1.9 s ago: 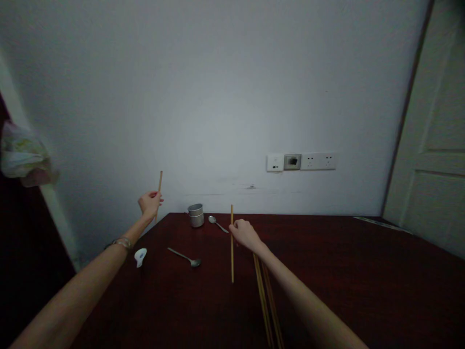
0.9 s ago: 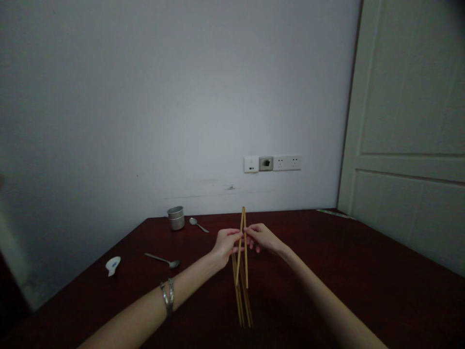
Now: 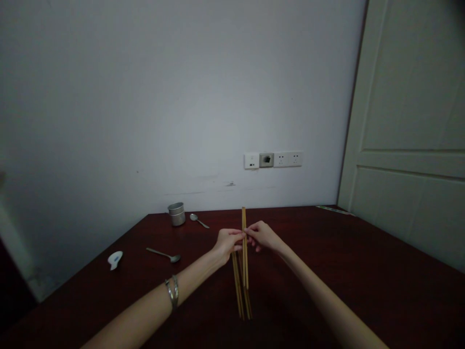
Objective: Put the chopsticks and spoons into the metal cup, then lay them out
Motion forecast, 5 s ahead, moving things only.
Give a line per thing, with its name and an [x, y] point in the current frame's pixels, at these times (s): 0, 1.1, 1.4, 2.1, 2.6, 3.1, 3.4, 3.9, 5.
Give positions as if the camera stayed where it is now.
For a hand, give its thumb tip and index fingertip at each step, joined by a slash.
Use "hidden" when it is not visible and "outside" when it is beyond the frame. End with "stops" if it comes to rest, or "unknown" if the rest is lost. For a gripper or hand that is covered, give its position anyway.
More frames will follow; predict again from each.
light wooden chopstick: [244, 248] [251, 249] [250, 252] [252, 261] [253, 266] [250, 273] stops
light wooden chopstick: [246, 248] [253, 248] [253, 251] [256, 260] [257, 264] [254, 272] stops
left hand: [246, 235]/[247, 234] [249, 236]/[248, 235] [249, 236]/[248, 237] [250, 236]/[249, 240] [242, 226]/[241, 236] [214, 232]/[217, 236] stops
right hand: [241, 230]/[247, 239] [249, 244]/[252, 244] [252, 247]/[252, 247] [250, 245]/[252, 245] [250, 252]/[253, 249] [248, 260]/[250, 254] [247, 260]/[251, 253] [246, 260]/[250, 254] [246, 256]/[249, 252]

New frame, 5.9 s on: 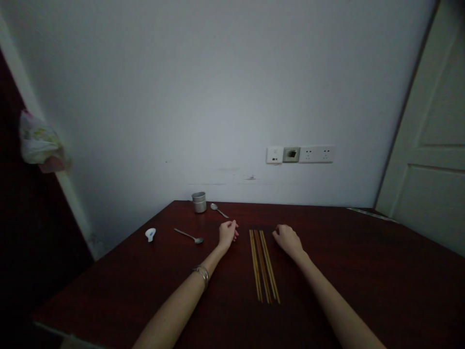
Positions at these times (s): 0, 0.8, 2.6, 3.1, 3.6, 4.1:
long straight-handled metal spoon: [189, 236] [189, 236] [192, 233] [224, 204] [243, 210] [254, 219]
left hand: [235, 221]/[238, 227] [193, 221]/[190, 228] [193, 227]/[189, 233] [225, 201]/[224, 209] [244, 207]/[244, 215] [256, 214]/[255, 220]
right hand: [276, 232]/[276, 234] [281, 237]/[281, 233] [281, 238]/[281, 233] [281, 237]/[281, 232] [280, 220]/[277, 217] [251, 187]/[251, 187]

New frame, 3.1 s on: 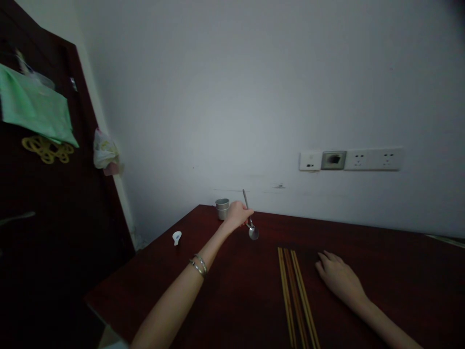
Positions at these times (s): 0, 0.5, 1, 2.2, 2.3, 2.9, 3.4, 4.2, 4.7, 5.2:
long straight-handled metal spoon: [248, 215] [271, 225] [285, 237] [300, 249] [305, 255] [311, 283] stops
left hand: [250, 212]/[249, 220] [272, 221]/[271, 230] [287, 232]/[285, 238] [300, 238]/[295, 250] [289, 230]/[286, 243] [262, 227]/[264, 237] [261, 229]/[263, 238] stops
right hand: [320, 262]/[320, 255] [319, 241]/[314, 236] [281, 199]/[281, 198] [296, 231]/[297, 235] [300, 237]/[302, 241] [303, 262]/[307, 266] [302, 267]/[308, 269] [302, 268]/[307, 270] [302, 262]/[307, 268] [331, 254]/[329, 248]

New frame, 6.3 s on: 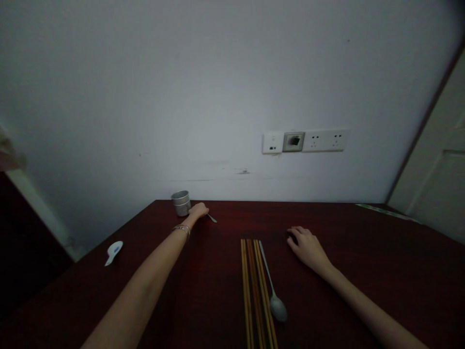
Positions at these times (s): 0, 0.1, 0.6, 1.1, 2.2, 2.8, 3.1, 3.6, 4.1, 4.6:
shorter curved metal spoon: [208, 215] [208, 215] [210, 211] [220, 198] [247, 217] [259, 213] [274, 231] [272, 256] [283, 255] [277, 259]
left hand: [209, 211]/[206, 214] [209, 211]/[206, 212] [212, 208]/[208, 208] [225, 202]/[223, 208] [247, 217]/[245, 221] [265, 216]/[261, 212] [272, 238]/[274, 235] [281, 236]/[279, 239] [249, 213]/[251, 223] [231, 215]/[234, 222]
right hand: [290, 237]/[287, 231] [290, 237]/[288, 231] [290, 237]/[287, 231] [290, 237]/[287, 231] [248, 246]/[248, 239] [277, 230]/[275, 234] [281, 236]/[279, 241] [276, 223]/[278, 229] [278, 220]/[277, 222] [266, 230]/[269, 234]

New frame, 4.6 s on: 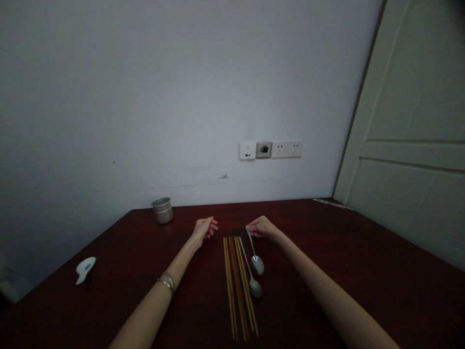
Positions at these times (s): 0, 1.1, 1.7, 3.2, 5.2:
shorter curved metal spoon: [254, 252] [253, 258] [254, 260] stops
left hand: [214, 217]/[216, 224] [213, 219]/[217, 227] [213, 219]/[217, 227] [215, 231]/[215, 242] [75, 282]/[63, 295]
right hand: [245, 228]/[247, 231] [240, 239]/[249, 239] [240, 241]/[250, 242] [269, 238]/[268, 233] [270, 241]/[269, 234]

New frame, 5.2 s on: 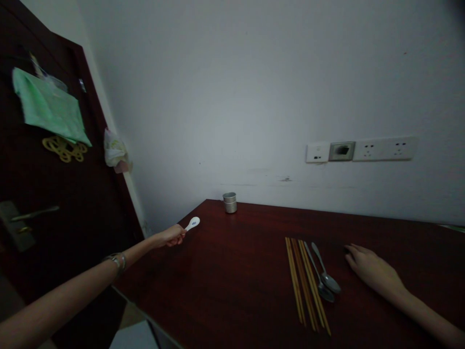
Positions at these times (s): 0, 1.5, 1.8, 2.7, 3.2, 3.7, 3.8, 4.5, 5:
white ceramic soup spoon: [192, 224] [304, 235] [312, 236] [318, 243] [332, 252] [332, 257] stops
left hand: [188, 231]/[184, 237] [307, 210]/[302, 222] [318, 213]/[308, 226] [314, 212]/[310, 226] [265, 210]/[269, 218] stops
right hand: [347, 255]/[346, 247] [350, 253]/[344, 244] [344, 236]/[336, 229] [317, 233]/[316, 237] [329, 243]/[332, 248] [329, 249]/[332, 253] stops

